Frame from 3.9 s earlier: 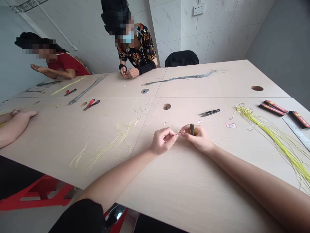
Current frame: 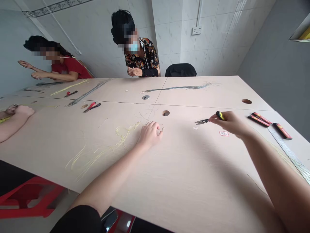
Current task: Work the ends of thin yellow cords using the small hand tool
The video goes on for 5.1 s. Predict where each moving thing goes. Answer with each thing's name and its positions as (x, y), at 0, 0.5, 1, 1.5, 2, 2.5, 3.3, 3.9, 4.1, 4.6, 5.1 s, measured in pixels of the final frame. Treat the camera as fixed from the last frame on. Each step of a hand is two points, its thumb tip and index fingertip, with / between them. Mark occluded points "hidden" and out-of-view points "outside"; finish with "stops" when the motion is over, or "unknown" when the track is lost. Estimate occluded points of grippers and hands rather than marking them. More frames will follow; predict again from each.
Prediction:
black and yellow lighter: (220, 116) (200, 130) (198, 130) (196, 137) (190, 144) (190, 139) (189, 139) (189, 137) (189, 135) (188, 133) (179, 139)
thin yellow cord with hook: (162, 129) (162, 127) (164, 131) (181, 148) (180, 148) (181, 142) (178, 140) (179, 141) (178, 137) (172, 134) (173, 137)
left hand: (160, 131)/(159, 131) (160, 130)/(161, 132) (158, 131)/(161, 133) (178, 145)/(179, 149) (178, 146)/(179, 149) (181, 144)/(177, 146) (178, 142)/(176, 146) (178, 142)/(175, 146) (177, 139)/(173, 144) (174, 136)/(170, 142) (174, 138)/(170, 144)
right hand: (206, 122)/(207, 125) (192, 135)/(191, 137) (191, 136)/(191, 139) (188, 145)/(185, 145) (183, 150)/(184, 152) (181, 141)/(186, 145) (181, 141)/(180, 143) (183, 140)/(182, 141) (182, 137)/(181, 138) (183, 129)/(189, 138) (176, 139)/(184, 145)

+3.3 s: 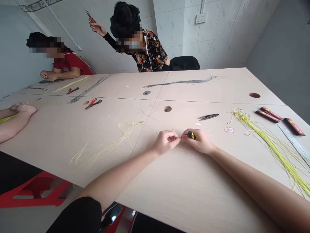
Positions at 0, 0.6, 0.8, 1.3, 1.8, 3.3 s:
black and yellow lighter: (191, 135) (192, 133) (192, 132) (191, 129) (181, 136) (190, 131)
thin yellow cord with hook: (181, 137) (181, 137) (180, 134) (175, 131) (175, 134) (176, 133)
left hand: (180, 139)/(178, 143) (181, 139)/(177, 143) (180, 135)/(175, 140) (177, 133)/(172, 139) stops
right hand: (183, 138)/(183, 140) (185, 137)/(184, 138) (185, 133)/(184, 135) (186, 125)/(192, 134) (178, 136)/(186, 141) (178, 131)/(177, 134)

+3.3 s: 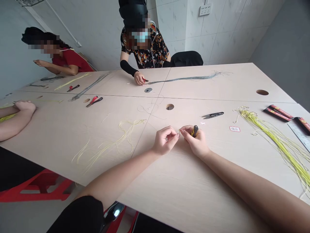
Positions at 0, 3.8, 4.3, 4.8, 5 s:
black and yellow lighter: (194, 131) hidden (259, 106) (226, 116) (214, 120)
small loose bunch of yellow cords: (123, 137) (123, 137) (123, 137) (123, 137) (151, 139)
left hand: (180, 134)/(175, 141) (177, 133)/(177, 137) (167, 127)/(167, 131) (149, 129)/(155, 125) (148, 136)/(157, 128)

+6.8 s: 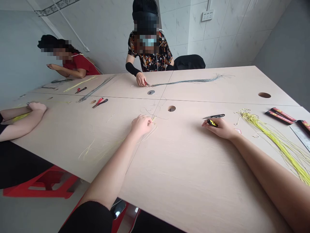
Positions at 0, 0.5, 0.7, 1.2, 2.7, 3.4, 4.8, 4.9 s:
black and yellow lighter: (212, 123) (211, 124) (211, 124) (211, 124) (195, 135) (195, 132) (193, 134) (192, 134)
thin yellow cord with hook: hidden hidden hidden (155, 116) (184, 138) (184, 136) stops
left hand: (149, 124)/(150, 125) (149, 122)/(151, 125) (146, 122)/(151, 124) (151, 119)/(154, 120) (182, 137)/(183, 138) (184, 137)/(181, 141) (184, 137)/(178, 143) (184, 137)/(178, 142)
right hand: (205, 126)/(203, 127) (205, 126)/(203, 128) (205, 127)/(202, 128) (204, 127)/(203, 128) (187, 140)/(187, 143) (186, 135)/(186, 138) stops

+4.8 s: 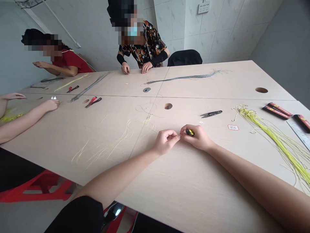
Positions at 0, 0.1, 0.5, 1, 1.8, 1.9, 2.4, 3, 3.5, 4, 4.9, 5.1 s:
black and yellow lighter: (190, 132) (189, 132) (192, 134) (191, 137) (187, 137) (187, 137) (188, 139) (187, 140) (186, 141) (191, 127) (195, 129) (194, 130)
thin yellow cord with hook: (180, 135) (180, 135) (180, 133) (179, 134) (178, 134) (178, 134) (178, 134) (179, 134) (178, 135) (175, 130) (179, 133) (179, 133)
left hand: (181, 136)/(175, 142) (181, 135)/(175, 141) (181, 134)/(174, 141) (181, 135)/(174, 141) (180, 134)/(175, 140) (180, 134)/(175, 139) (179, 133)/(175, 138) (179, 134)/(176, 140) (179, 135)/(175, 141) (176, 130)/(172, 136) (178, 135)/(177, 141) (179, 135)/(177, 140)

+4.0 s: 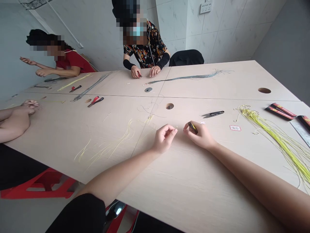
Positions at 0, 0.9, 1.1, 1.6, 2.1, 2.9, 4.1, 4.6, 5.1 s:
black and yellow lighter: (193, 127) (197, 129) (196, 130) (195, 130) (193, 130) (193, 127) (187, 135) stops
thin yellow cord with hook: (177, 129) (181, 133) stops
left hand: (178, 130)/(174, 136) (180, 134)/(178, 141) (180, 135)/(178, 140) (180, 135)/(178, 140) (180, 135)/(178, 141) (179, 132)/(176, 138) (180, 135)/(177, 140) stops
right hand: (187, 131)/(186, 132) (183, 132)/(182, 135) (183, 132)/(182, 135) (183, 133)/(183, 135) (184, 134)/(184, 136) (186, 129)/(185, 133) (184, 135)/(191, 140) stops

